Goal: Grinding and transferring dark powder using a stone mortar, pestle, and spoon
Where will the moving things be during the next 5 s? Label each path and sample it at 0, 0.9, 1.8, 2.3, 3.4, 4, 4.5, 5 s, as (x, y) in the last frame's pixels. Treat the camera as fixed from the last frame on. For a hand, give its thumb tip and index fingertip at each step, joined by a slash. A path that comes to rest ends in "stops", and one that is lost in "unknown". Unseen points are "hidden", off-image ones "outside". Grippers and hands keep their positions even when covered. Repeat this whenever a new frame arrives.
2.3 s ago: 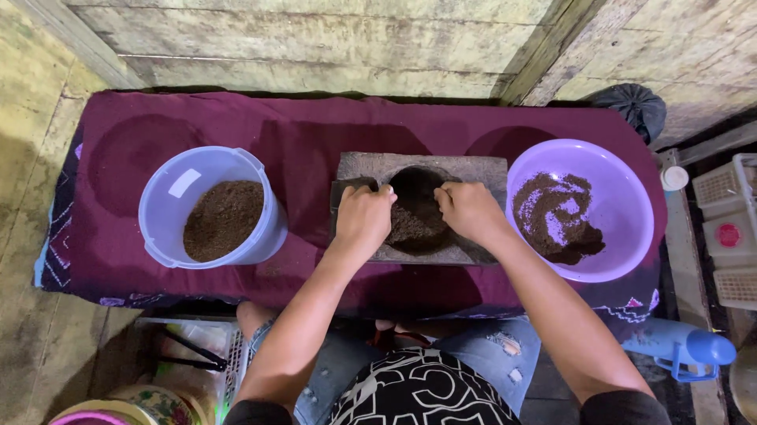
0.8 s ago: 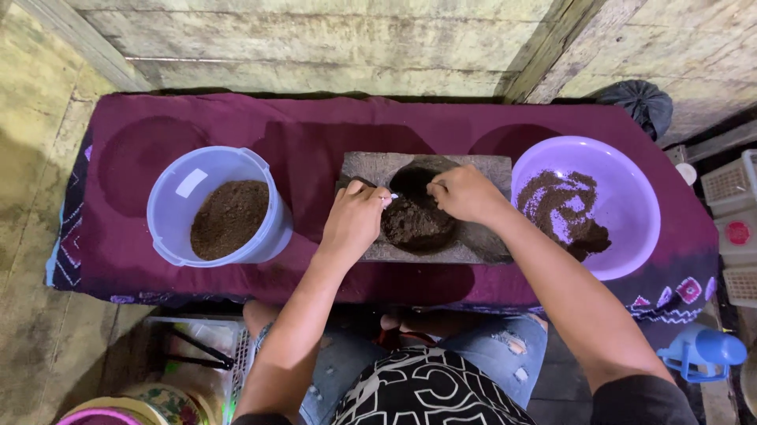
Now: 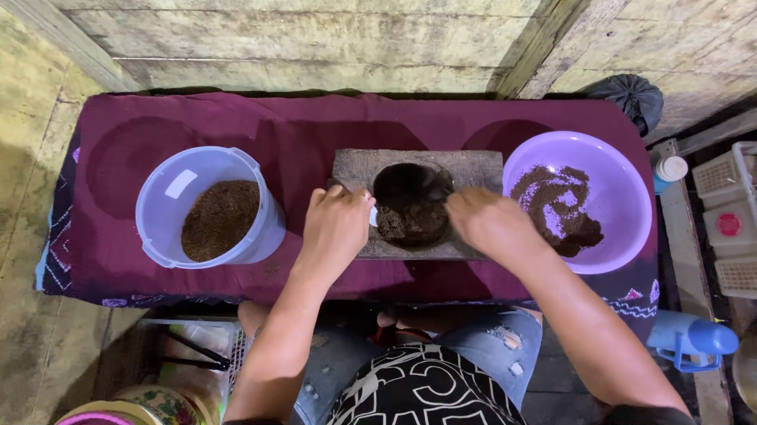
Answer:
white plastic spoon: (373, 215) (381, 194) (393, 185) (389, 184) (390, 183) (382, 192) (394, 193) (378, 198)
metal spoon: hidden (460, 185) (442, 183) (464, 180) (442, 185) (453, 185) (440, 194) (414, 218)
left hand: (373, 201)/(363, 207) (379, 185)/(375, 192) (394, 191)/(390, 185) (384, 179)/(380, 183) (392, 186)/(382, 185) (379, 188)/(378, 192) (390, 195)/(393, 198) (369, 203)/(376, 204)
right hand: (454, 209)/(455, 207) (467, 176)/(452, 183) (434, 184)/(431, 196) (458, 177)/(452, 176) (433, 187)/(430, 193) (453, 184)/(440, 187) (454, 206)/(443, 196) (435, 224)/(423, 221)

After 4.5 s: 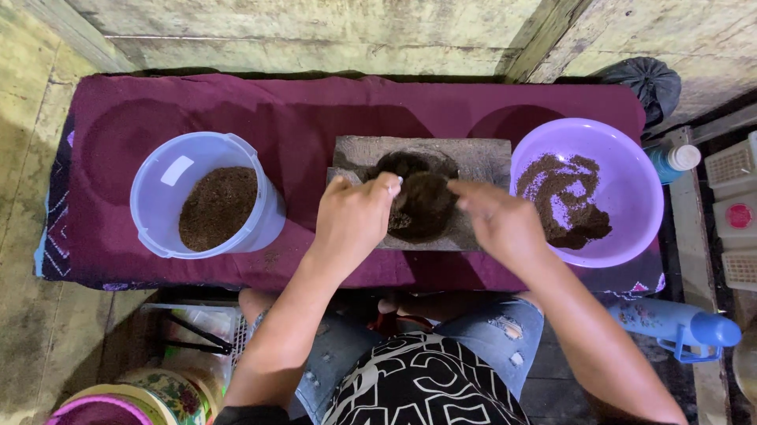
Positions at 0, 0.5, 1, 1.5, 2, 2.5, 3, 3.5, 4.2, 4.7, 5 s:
white plastic spoon: (396, 185) (380, 189) (379, 189) (378, 189) (377, 189) (375, 189) (376, 196) (389, 189) (394, 177) (377, 162) (379, 160)
metal spoon: (445, 187) (417, 210) (432, 210) (451, 209) (455, 208) (457, 206) (458, 206) (458, 205) (455, 209) (423, 181) (453, 178)
left hand: (393, 187)/(395, 191) (371, 194)/(378, 196) (369, 195)/(377, 198) (388, 191)/(390, 192) (406, 180)/(421, 178) (374, 188)/(371, 189) (384, 189)/(371, 196) (383, 192)/(387, 190) (404, 162)/(400, 173) (385, 128)/(380, 137) (383, 126)/(379, 137)
right hand: (459, 200)/(448, 189) (439, 217)/(426, 214) (440, 229)/(436, 222) (466, 235)/(455, 224) (470, 232)/(460, 224) (476, 231)/(465, 223) (474, 230)/(463, 222) (474, 229)/(463, 221) (470, 228)/(462, 221) (435, 187)/(429, 183) (461, 201)/(462, 195)

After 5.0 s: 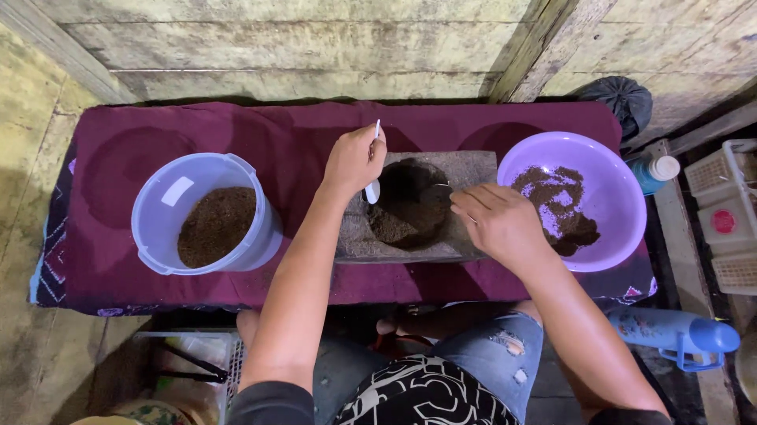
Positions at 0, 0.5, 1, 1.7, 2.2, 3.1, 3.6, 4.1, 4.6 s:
metal spoon: (445, 187) (424, 232) (447, 188) (431, 172) (434, 215) (430, 217) (399, 211) (430, 204) (436, 191)
right hand: (454, 207)/(454, 203) (442, 241)/(432, 236) (450, 205)/(445, 202) (440, 181)/(435, 175) (451, 228)/(443, 222) (431, 230)/(437, 235) (412, 218)/(410, 212) (439, 211)/(431, 208) (438, 199)/(442, 203)

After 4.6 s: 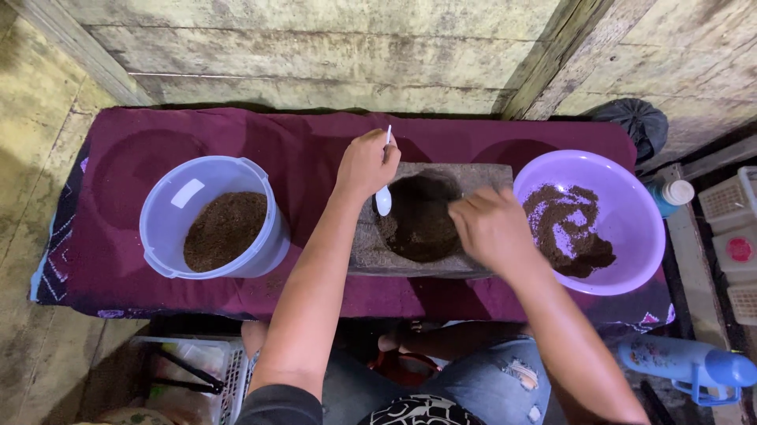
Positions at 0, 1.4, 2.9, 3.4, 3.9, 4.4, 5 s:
metal spoon: (450, 203) (439, 233) (429, 209) (450, 210) (449, 184) (447, 241) (423, 235)
right hand: (451, 211)/(455, 216) (451, 240)/(442, 236) (441, 219)/(435, 219) (465, 232)/(457, 224) (462, 197)/(458, 193) (461, 256)/(452, 253) (436, 237)/(433, 239)

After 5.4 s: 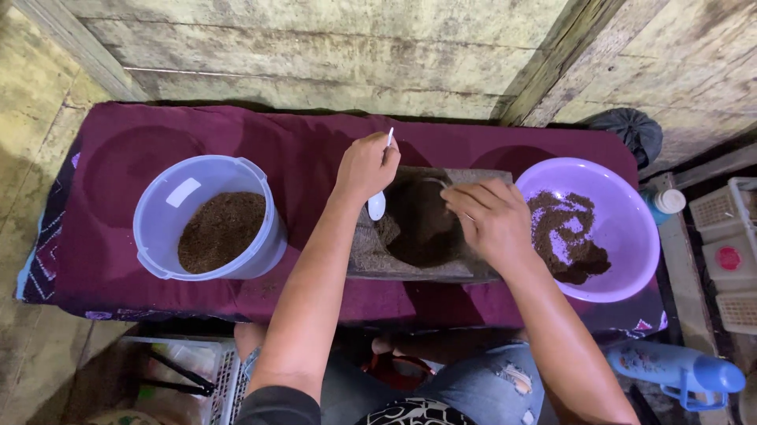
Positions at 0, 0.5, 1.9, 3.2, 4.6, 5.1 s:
metal spoon: (441, 185) hidden (433, 226) (448, 220) (433, 183) (406, 205)
right hand: (449, 203)/(444, 198) (449, 216)/(448, 219) (452, 233)/(440, 232) (458, 238)/(455, 228) (448, 202)/(437, 192) (425, 218)/(417, 211)

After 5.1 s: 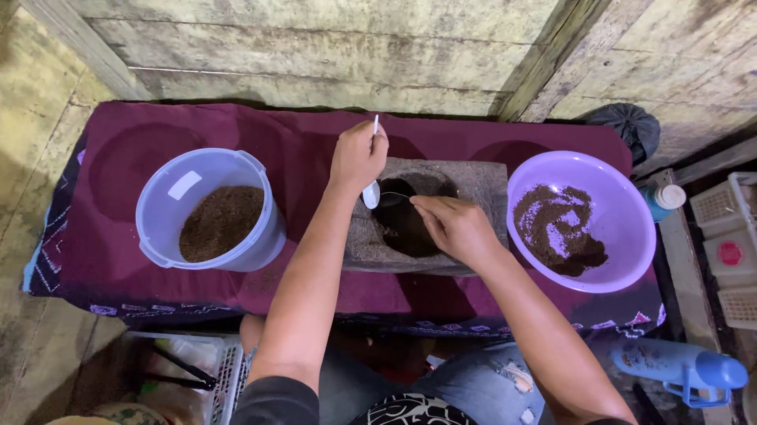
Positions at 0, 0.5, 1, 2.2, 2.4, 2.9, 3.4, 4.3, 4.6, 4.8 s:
white plastic spoon: (371, 178) (373, 180) (373, 181) (373, 180) (374, 179) (374, 177) (405, 173) (426, 200) (422, 199) (420, 199)
metal spoon: (402, 197) (401, 206) hidden (431, 191) (437, 204) (443, 143) (445, 159) hidden hidden hidden
left hand: (381, 136)/(380, 146) (381, 137)/(382, 147) (382, 139)/(380, 150) (382, 137)/(382, 147) (381, 137)/(381, 148) (383, 135)/(384, 147) (404, 186)/(394, 186) (423, 202)/(417, 207) (422, 175)/(413, 181) (417, 201)/(406, 210)
right hand: (421, 210)/(413, 202) (418, 219)/(408, 212) (440, 218)/(442, 221) (440, 197)/(432, 192) (444, 209)/(437, 203) (457, 136)/(455, 134) (449, 148)/(454, 150) stops

